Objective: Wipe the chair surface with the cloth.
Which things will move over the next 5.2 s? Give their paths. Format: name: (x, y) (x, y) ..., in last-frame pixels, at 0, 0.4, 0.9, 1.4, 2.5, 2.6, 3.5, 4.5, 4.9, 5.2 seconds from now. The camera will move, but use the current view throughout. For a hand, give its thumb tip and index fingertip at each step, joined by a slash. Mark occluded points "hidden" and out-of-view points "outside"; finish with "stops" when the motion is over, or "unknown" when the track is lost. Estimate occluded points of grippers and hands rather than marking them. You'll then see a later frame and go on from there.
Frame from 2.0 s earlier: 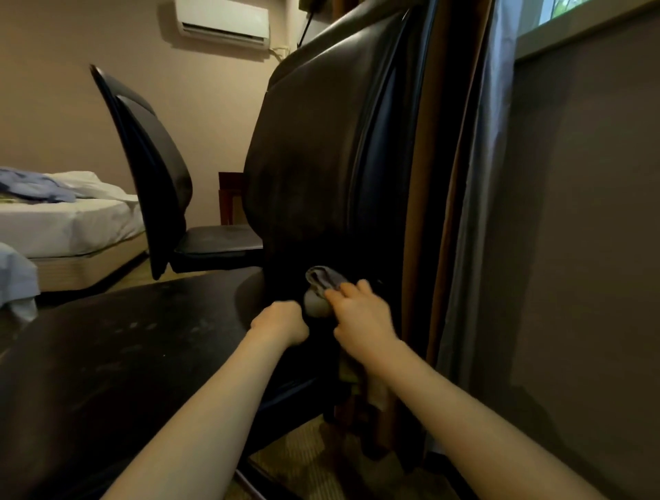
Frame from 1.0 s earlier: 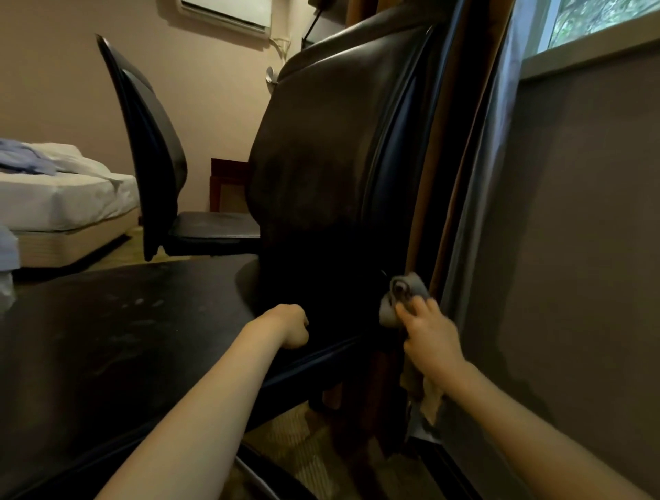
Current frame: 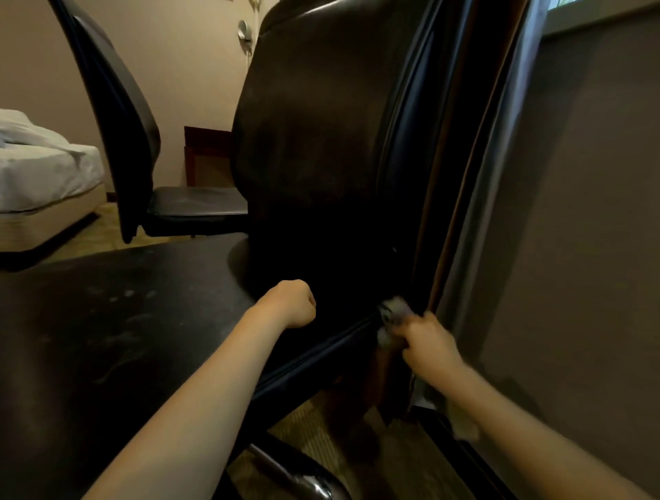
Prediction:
gray-green cloth with white tag: (400, 328) (340, 256) (390, 311) (467, 258) outside outside outside hidden hidden hidden
black leather office chair: (273, 258) (273, 258) (273, 258) (273, 258) (316, 170) (323, 163) (319, 150) outside outside outside
left hand: (300, 307)/(311, 305) (296, 302)/(311, 301) (303, 267)/(310, 270) (364, 106)/(373, 123) outside outside unknown
right hand: (408, 337)/(389, 321) (356, 267)/(337, 245) (389, 288)/(382, 288) (485, 244)/(455, 250) outside outside outside unknown

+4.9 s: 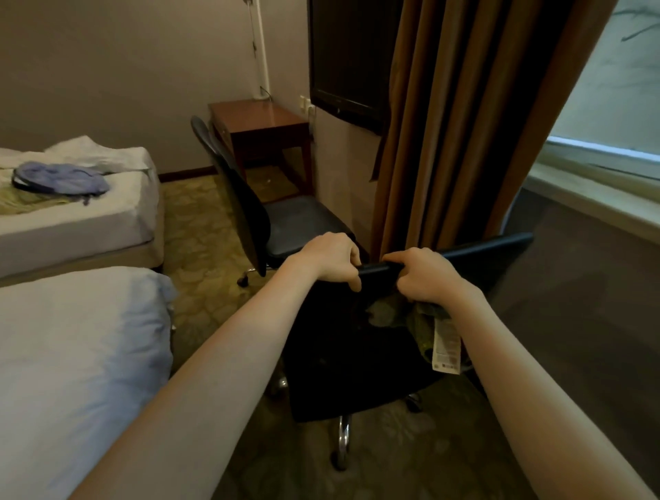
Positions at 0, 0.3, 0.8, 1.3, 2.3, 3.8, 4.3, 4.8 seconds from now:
gray-green cloth with white tag: (410, 320) (369, 319) (297, 307) (255, 307) (223, 284) (233, 289) (239, 303) (230, 271)
black leather office chair: (366, 345) (352, 347) (332, 336) (302, 329) (287, 308) (289, 291) stops
left hand: (362, 286)/(361, 275) (323, 281)/(326, 270) (270, 261)/(276, 252) (229, 226)/(246, 211) (219, 204)/(232, 197) (200, 275)/(215, 265) (232, 291)/(242, 290) (228, 269)/(234, 265)
right hand: (399, 277)/(377, 252) (358, 277)/(343, 246) (303, 300)/(296, 235) (271, 306)/(255, 283) (236, 289)/(227, 275) (231, 306)/(230, 299) (236, 308)/(240, 303) (225, 282)/(223, 279)

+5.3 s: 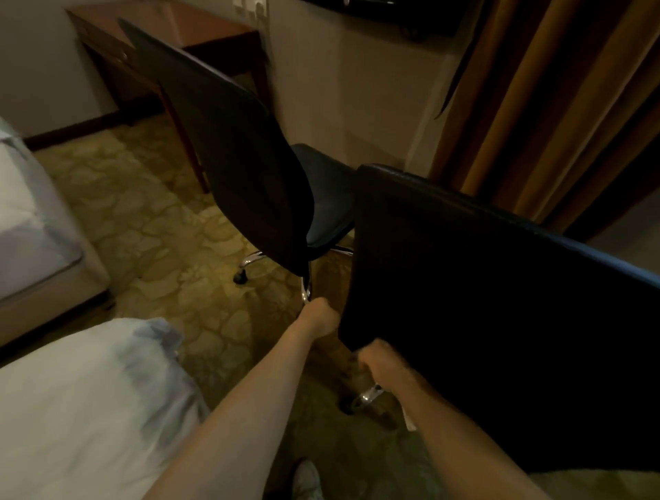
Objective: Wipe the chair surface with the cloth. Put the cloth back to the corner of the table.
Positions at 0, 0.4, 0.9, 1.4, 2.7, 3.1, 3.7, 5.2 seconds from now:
gray-green cloth with white tag: (371, 371) (312, 338) (195, 260) (121, 175) outside outside outside outside
left hand: (327, 307)/(324, 307) (290, 326)/(299, 322) (181, 277)/(167, 251) (120, 187)/(92, 163) outside outside outside outside
right hand: (364, 357)/(358, 356) (329, 337)/(305, 333) (213, 251)/(195, 240) (125, 165)/(109, 146) outside outside/(2, 24) outside outside

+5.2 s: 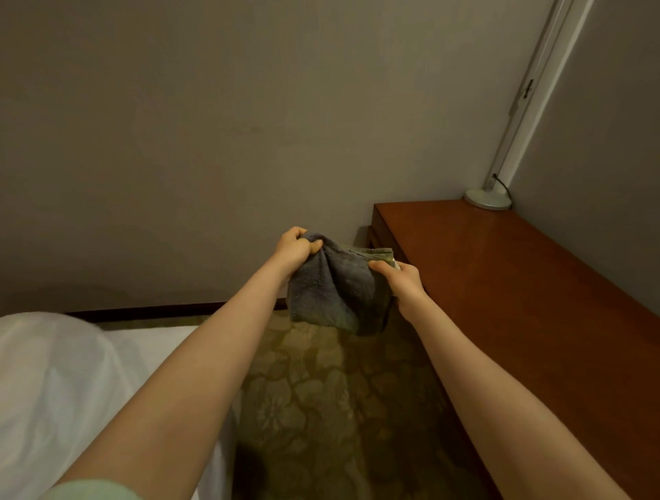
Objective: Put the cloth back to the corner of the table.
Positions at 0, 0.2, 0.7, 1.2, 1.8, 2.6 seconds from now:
gray-green cloth with white tag: (340, 286) (334, 245) (361, 212) (404, 189) (438, 177) (489, 193)
left hand: (318, 239)/(313, 239) (316, 212)/(309, 198) (342, 189)/(344, 189) (392, 169)/(394, 166) (433, 157)/(433, 161) (479, 182)/(477, 185)
right hand: (369, 262)/(370, 266) (360, 227)/(360, 227) (379, 192)/(382, 190) (422, 177)/(426, 175) (456, 168)/(468, 171) (507, 180)/(516, 179)

